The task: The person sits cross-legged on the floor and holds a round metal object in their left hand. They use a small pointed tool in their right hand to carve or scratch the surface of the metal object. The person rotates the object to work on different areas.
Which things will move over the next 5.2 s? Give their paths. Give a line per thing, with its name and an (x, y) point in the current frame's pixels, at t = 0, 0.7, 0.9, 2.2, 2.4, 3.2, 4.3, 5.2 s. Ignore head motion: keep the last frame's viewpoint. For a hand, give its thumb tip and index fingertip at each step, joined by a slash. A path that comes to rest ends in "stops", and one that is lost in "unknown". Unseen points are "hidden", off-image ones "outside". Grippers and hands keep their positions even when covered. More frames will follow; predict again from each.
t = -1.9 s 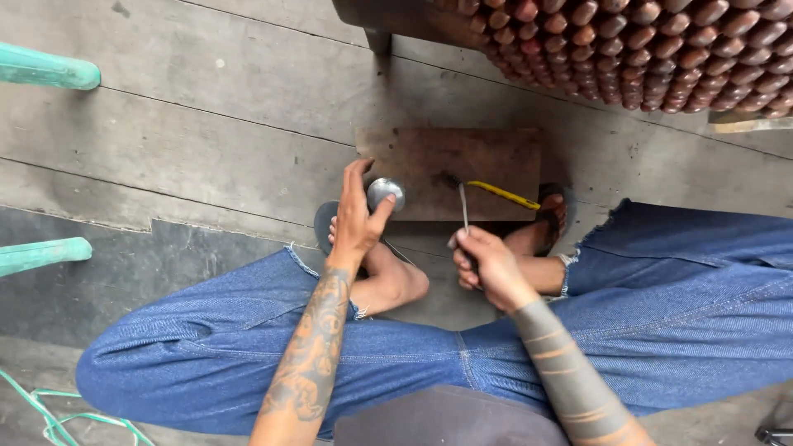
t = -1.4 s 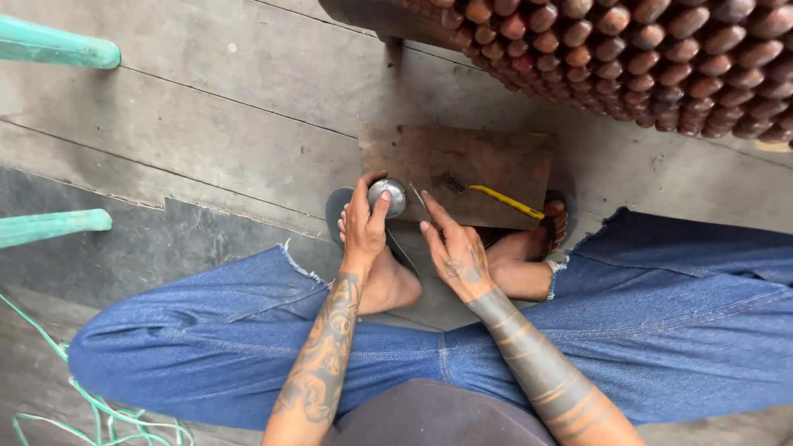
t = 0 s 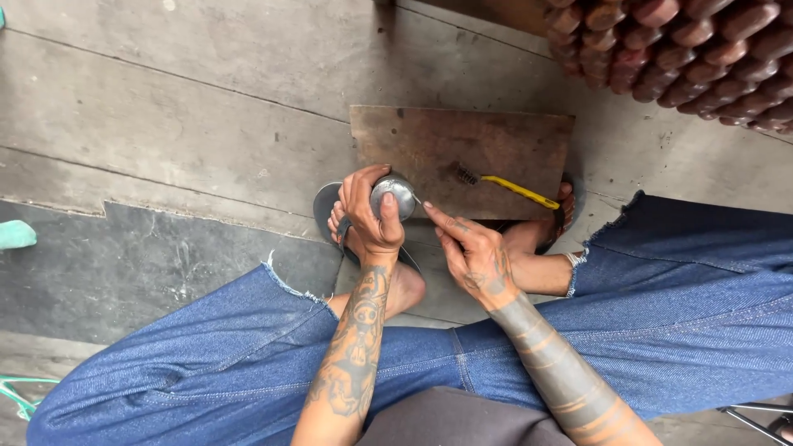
right hand: (437, 228)/(420, 205) (437, 225)/(418, 204) (430, 213)/(411, 194) (442, 225)/(424, 208) (441, 225)/(423, 208) (445, 228)/(422, 212) (442, 226)/(422, 210) (437, 221)/(416, 206)

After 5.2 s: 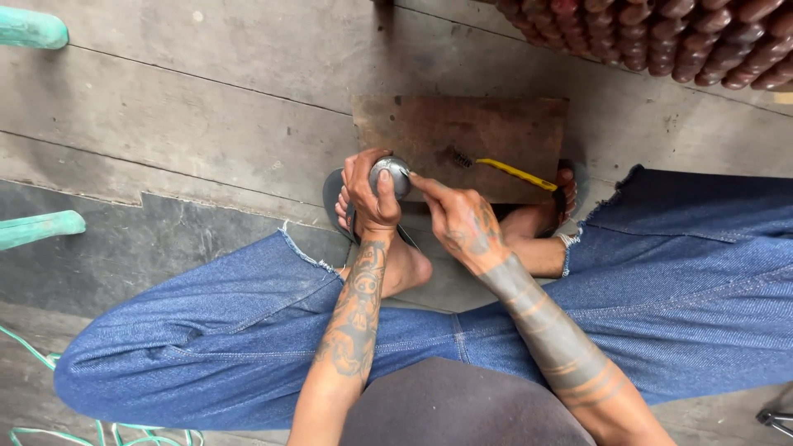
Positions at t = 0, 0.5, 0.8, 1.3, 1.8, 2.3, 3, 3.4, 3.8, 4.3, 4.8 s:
small pointed metal tool: (430, 190) (456, 180) (436, 192) (426, 193) (424, 190) (423, 187) (425, 190) (426, 190) (427, 188) (428, 188) (440, 180)
left hand: (384, 173)/(392, 155) (395, 167)/(394, 150) (394, 161)/(375, 127) (382, 151)/(382, 143) stops
right hand: (430, 195)/(411, 182) (462, 181)/(452, 176) (437, 195)/(431, 182) (422, 200)/(408, 181) (421, 193)/(408, 178) (420, 191)/(409, 175) (422, 194)/(409, 182) (420, 193)/(410, 180) (420, 191)/(408, 179) (422, 192)/(409, 177) (437, 181)/(426, 162)

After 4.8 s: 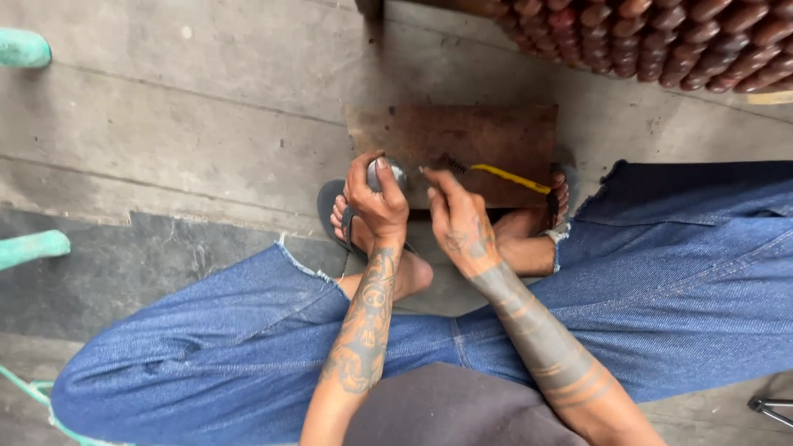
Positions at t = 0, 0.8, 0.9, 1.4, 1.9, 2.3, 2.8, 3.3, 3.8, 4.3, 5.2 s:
right hand: (436, 189)/(423, 170) (422, 190)/(419, 187) (422, 190)/(417, 187) (420, 191)/(416, 192) (420, 192)/(416, 195) (419, 189)/(418, 183) (422, 191)/(415, 183) (420, 189)/(409, 182) (420, 183)/(408, 177) (418, 190)/(408, 184) (416, 179)/(405, 173)

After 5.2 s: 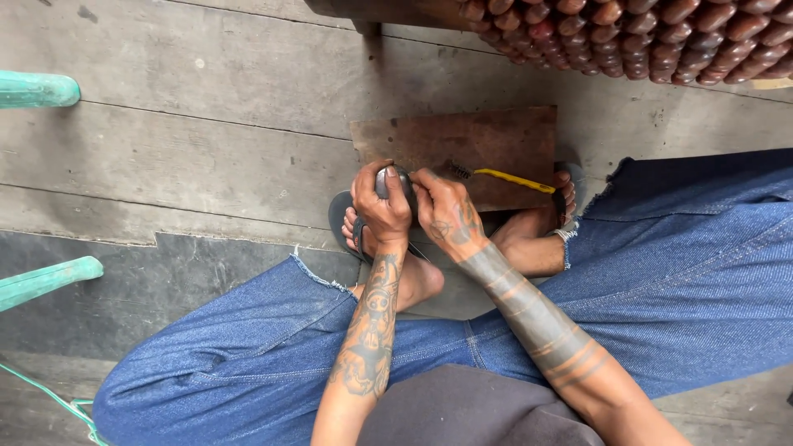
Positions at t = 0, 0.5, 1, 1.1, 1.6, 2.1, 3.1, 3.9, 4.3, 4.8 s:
right hand: (418, 188)/(407, 182) (424, 199)/(413, 193) (424, 197)/(415, 198) (425, 197)/(415, 197) (424, 196)/(415, 195) (421, 187)/(412, 184) stops

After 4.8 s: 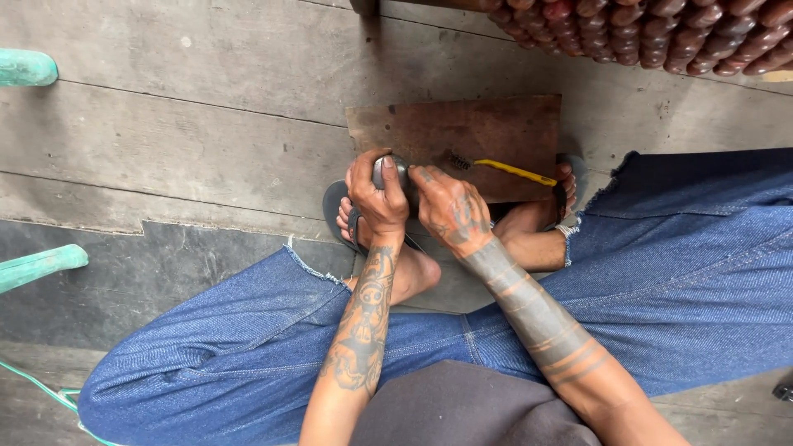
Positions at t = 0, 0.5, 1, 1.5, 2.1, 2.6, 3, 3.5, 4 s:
round silver metal object: (390, 173) (390, 173) (387, 171) (389, 174) (392, 174) (389, 181) (361, 340) outside outside
small pointed metal tool: (429, 183) (433, 184) (429, 180) (441, 173) (440, 173) (469, 156) (495, 216) outside outside
left hand: (385, 159)/(390, 154) (384, 157)/(390, 151) (384, 158)/(390, 153) (384, 157)/(390, 153) (385, 159)/(395, 152) (414, 190)/(376, 159) (410, 344)/(359, 292) outside outside
right hand: (420, 184)/(411, 179) (424, 184)/(415, 175) (420, 183)/(409, 177) (431, 171)/(423, 167) (427, 168)/(422, 163) (463, 149)/(459, 144) (486, 207)/(478, 197) outside outside

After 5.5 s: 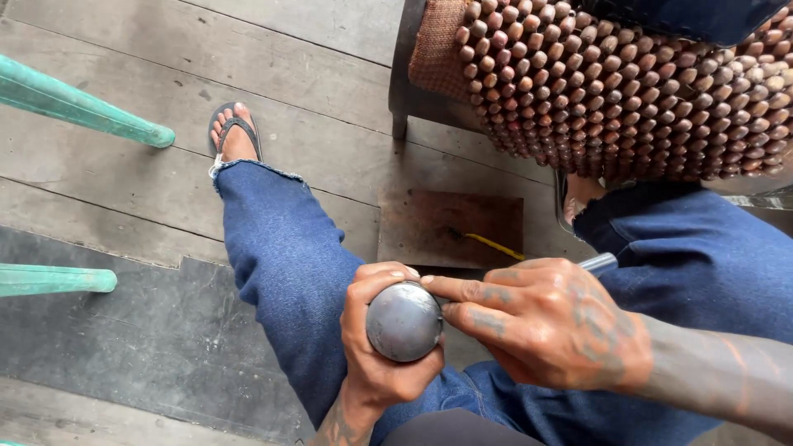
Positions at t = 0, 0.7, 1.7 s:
round silver metal object: (404, 322) (407, 304) (427, 309)
small pointed metal tool: (527, 291) (538, 261) (529, 251)
left hand: (439, 337)/(403, 279) (446, 319)/(405, 266) (455, 324)/(423, 269)
right hand: (479, 314)/(456, 316) (505, 265)/(502, 258) (481, 285)/(476, 287)

